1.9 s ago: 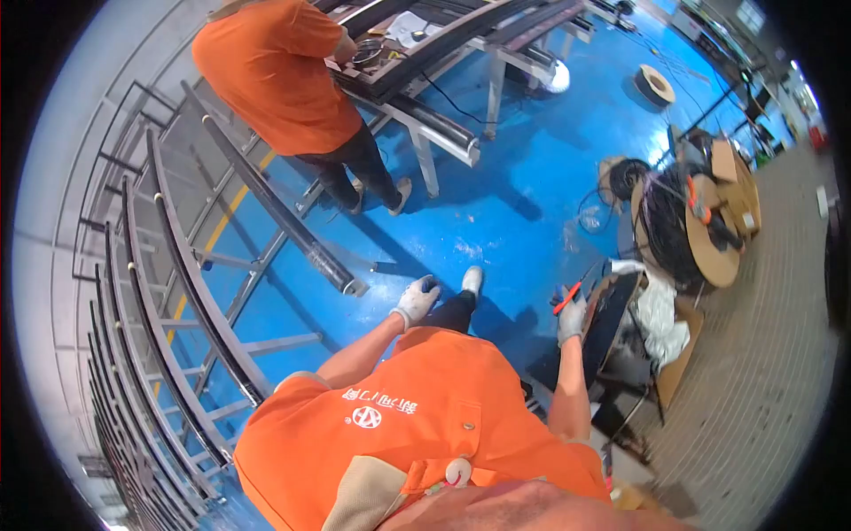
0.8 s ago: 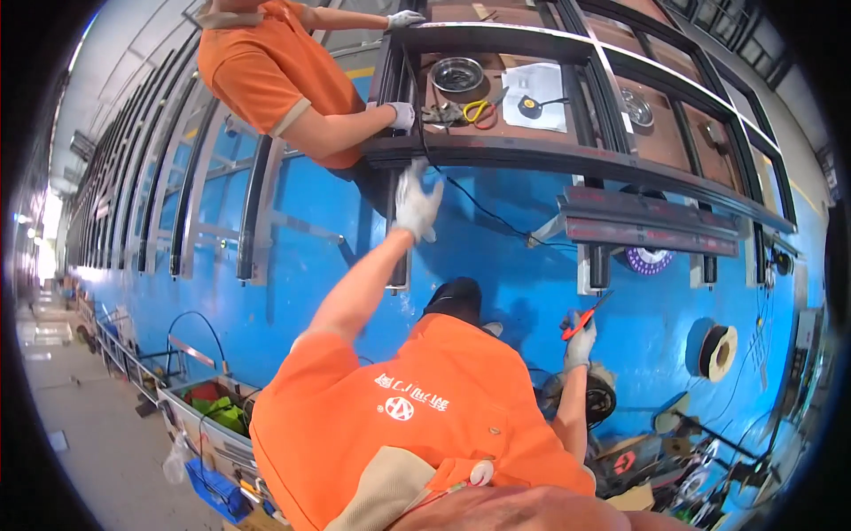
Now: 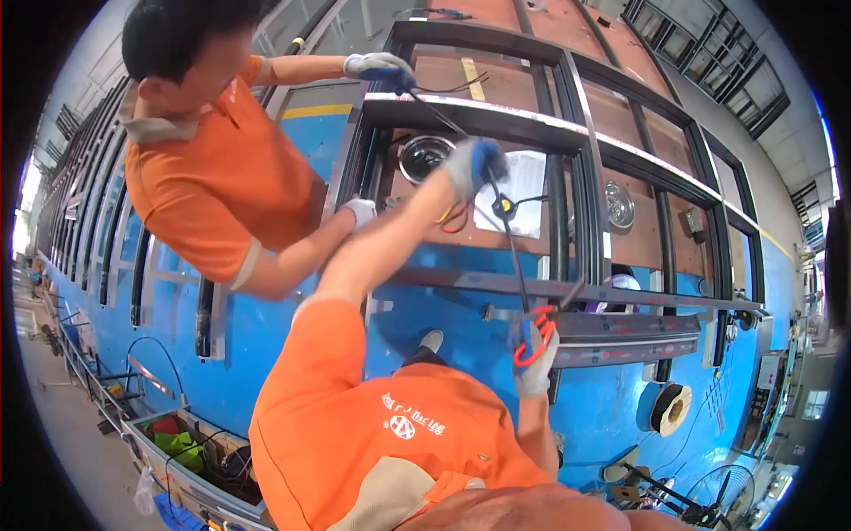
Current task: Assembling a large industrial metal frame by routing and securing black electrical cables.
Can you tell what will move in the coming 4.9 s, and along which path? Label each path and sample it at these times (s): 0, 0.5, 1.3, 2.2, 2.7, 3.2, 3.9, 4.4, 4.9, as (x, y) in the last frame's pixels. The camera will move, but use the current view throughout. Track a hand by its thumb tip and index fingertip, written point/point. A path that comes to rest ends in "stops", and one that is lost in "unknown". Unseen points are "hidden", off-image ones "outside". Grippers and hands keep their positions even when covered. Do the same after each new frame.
red-handled scissors: (545, 327) (554, 452) (587, 483) (600, 438) (599, 471) (584, 464) (561, 442) (531, 432) (390, 460)
long black cable (coiled length): (507, 226) (510, 273) (474, 393) (458, 421) (470, 433) (504, 439) (366, 378) (338, 436) (382, 383)
left hand: (507, 166)/(513, 170) (471, 92)/(475, 102) (563, 366)/(560, 363) (209, 356)/(213, 342) (457, 435)/(464, 436) (554, 463)/(561, 469) (245, 401)/(257, 402) (205, 401)/(218, 415) (348, 445)/(354, 447)
right hand: (529, 321)/(526, 319) (549, 443)/(548, 434) (581, 482)/(585, 476) (593, 440)/(598, 433) (579, 481)/(583, 469) (560, 474)/(567, 462) (558, 450)/(564, 440) (526, 438)/(526, 422) (397, 467)/(396, 455)

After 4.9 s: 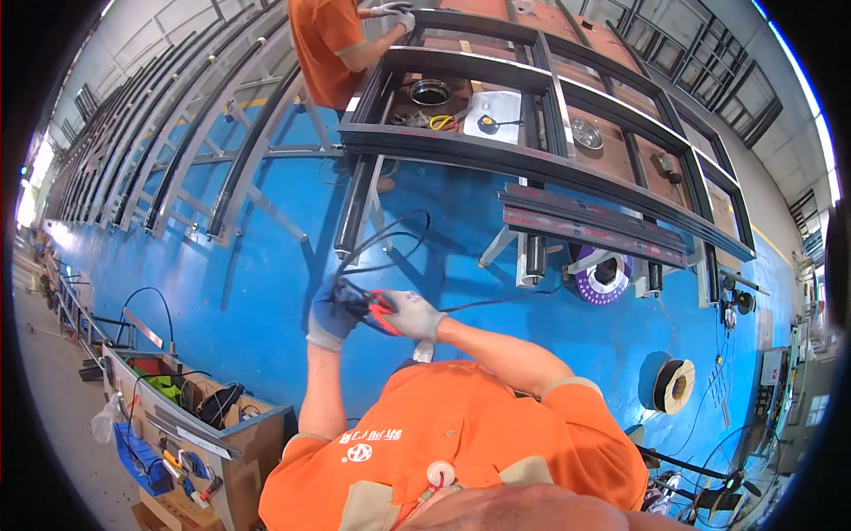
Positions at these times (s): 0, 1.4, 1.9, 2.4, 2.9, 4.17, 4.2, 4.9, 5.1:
red-handled scissors: (374, 305) (460, 316) (537, 297) (351, 316) (542, 317) (525, 308) (544, 310) (407, 296) (371, 318)
long black cable (coiled length): (376, 259) (338, 310) (220, 332) (375, 302) (338, 313) (386, 297) (369, 295) (326, 355) (417, 355)
left hand: (333, 282)/(339, 282) (265, 298)/(265, 301) (179, 321)/(183, 323) (325, 302)/(335, 301) (260, 283)/(262, 293) (297, 279)/(301, 276) (263, 280)/(266, 277) (289, 312)/(295, 319) (358, 308)/(375, 303)
right hand: (379, 311)/(380, 304) (468, 328)/(464, 318) (535, 300)/(535, 297) (354, 322)/(359, 311) (546, 326)/(546, 318) (526, 316)/(524, 305) (548, 317)/(546, 307) (411, 309)/(408, 298) (385, 326)/(389, 316)

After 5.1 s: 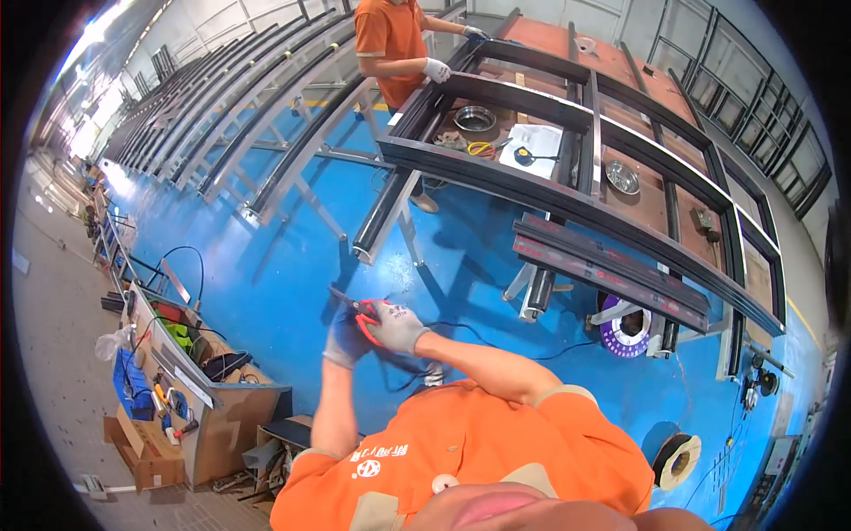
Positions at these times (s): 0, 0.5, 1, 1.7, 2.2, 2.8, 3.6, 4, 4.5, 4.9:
red-handled scissors: (360, 311) (579, 356) (478, 326) (413, 302) (484, 338) (552, 334) (481, 323) (654, 350) (430, 284) (368, 288)
long black cable (coiled length): (396, 357) (300, 293) (252, 303) (462, 326) (392, 322) (212, 316) (384, 292) (238, 289) (281, 310) (406, 290)
left hand: (355, 301)/(371, 301) (227, 251)/(233, 265) (226, 274)/(231, 288) (410, 296)/(421, 294) (363, 288)/(368, 287) (204, 289)/(204, 298) (320, 268)/(324, 269) (209, 248)/(213, 256) (245, 261)/(251, 267) (369, 278)/(381, 266)
right hand: (370, 321)/(378, 313) (584, 367)/(584, 356) (476, 332)/(478, 325) (416, 314)/(423, 304) (485, 348)/(484, 338) (552, 342)/(556, 333) (487, 331)/(485, 321) (648, 358)/(648, 347) (424, 288)/(428, 267) (378, 302)/(381, 287)

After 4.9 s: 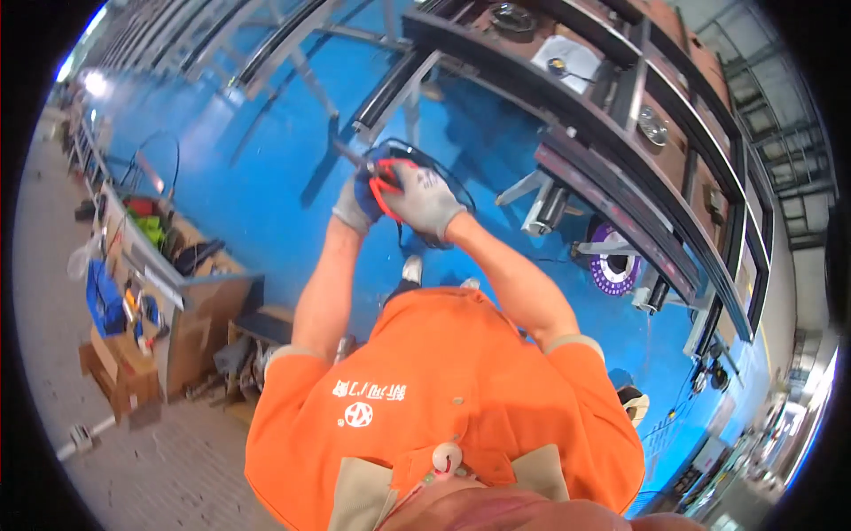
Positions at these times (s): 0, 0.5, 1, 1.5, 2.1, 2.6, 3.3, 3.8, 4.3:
red-handled scissors: (374, 171) (546, 274) (553, 293) (534, 289) (484, 260) (465, 216) (543, 182) (537, 206) (532, 201)
long black cable (coiled length): (419, 179) (390, 184) (359, 166) (323, 108) (364, 112) (326, 132) (415, 211) (521, 172) (452, 220)
left hand: (377, 160)/(393, 148) (376, 129)/(378, 140) (274, 83)/(266, 99) outside/(215, 14) outside (183, 47)/(203, 52) (450, 191)/(449, 193) (540, 196)/(546, 189) (485, 233)/(490, 230)
right hand: (385, 189)/(389, 172) (540, 281)/(547, 270) (549, 296)/(552, 294) (536, 288)/(516, 294) (488, 259)/(458, 276) (474, 203)/(443, 229) (550, 180)/(524, 200) (531, 215)/(519, 225) (512, 193)/(509, 183)

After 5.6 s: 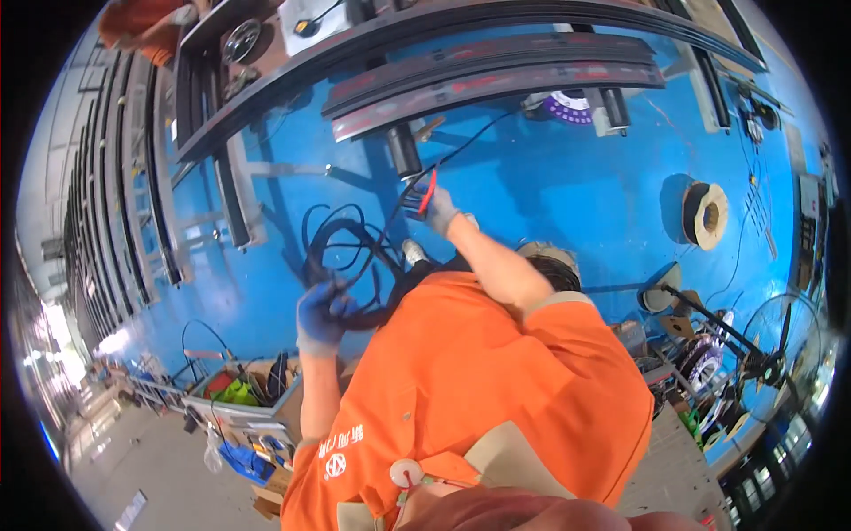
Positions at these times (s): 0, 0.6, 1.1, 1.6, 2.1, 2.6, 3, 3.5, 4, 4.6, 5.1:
red-handled scissors: (425, 194) (664, 180) hidden hidden outside (127, 200) (61, 332) (100, 276) (291, 67) (290, 82) (297, 68)
long black cable (coiled length): (348, 268) (325, 271) (247, 236) (170, 296) (156, 217) (198, 274) (215, 264) (237, 253) (241, 215) (246, 231) (251, 212)
black cable (spool lead): (459, 149) (534, 203) (550, 72) (280, 72) (248, 30) (240, 93) (359, 16) (322, 31) (270, 120) stops
left hand: (326, 287)/(331, 275) (268, 278)/(273, 276) (183, 243)/(183, 232) (119, 306)/(120, 301) (137, 235)/(139, 233) (162, 266)/(161, 265) (202, 289)/(206, 287) (229, 260)/(231, 260) (245, 227)/(246, 233) (255, 236)/(255, 243) (253, 223)/(256, 233)
right hand: (420, 185)/(415, 189) (673, 171)/(667, 169) unknown

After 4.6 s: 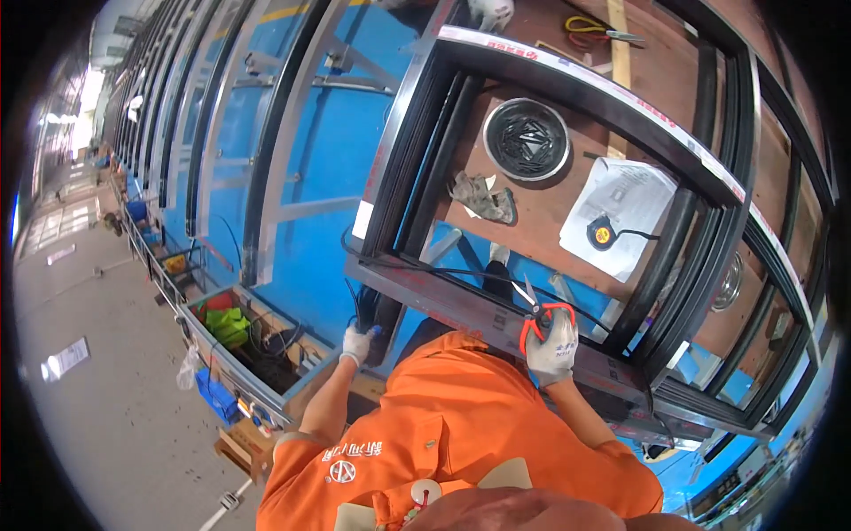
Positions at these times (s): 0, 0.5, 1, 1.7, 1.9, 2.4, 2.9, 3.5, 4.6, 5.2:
red-handled scissors: (540, 313) (558, 307) (453, 322) (295, 327) (248, 313) (158, 296) (138, 251) (135, 215) (106, 192) (102, 173)
long black cable (coiled length): (364, 309) (383, 303) (331, 347) (253, 376) (227, 348) (172, 302) (155, 271) (119, 241) (109, 209) (108, 199)
left hand: (376, 331)/(368, 327) (383, 326)/(376, 324) (325, 359)/(327, 360) (247, 369)/(250, 368) (219, 350)/(222, 348) (180, 295)/(182, 293) (149, 265)/(151, 262) (116, 241)/(117, 237) (109, 211)/(110, 210) (113, 198)/(114, 199)
right hand: (535, 327)/(545, 311) (545, 318)/(553, 305) (447, 320)/(449, 305) (291, 331)/(294, 326) (249, 322)/(250, 313) (162, 303)/(161, 297) (138, 257)/(139, 252) (135, 220)/(137, 218) (108, 197)/(108, 198) (102, 175)/(102, 174)

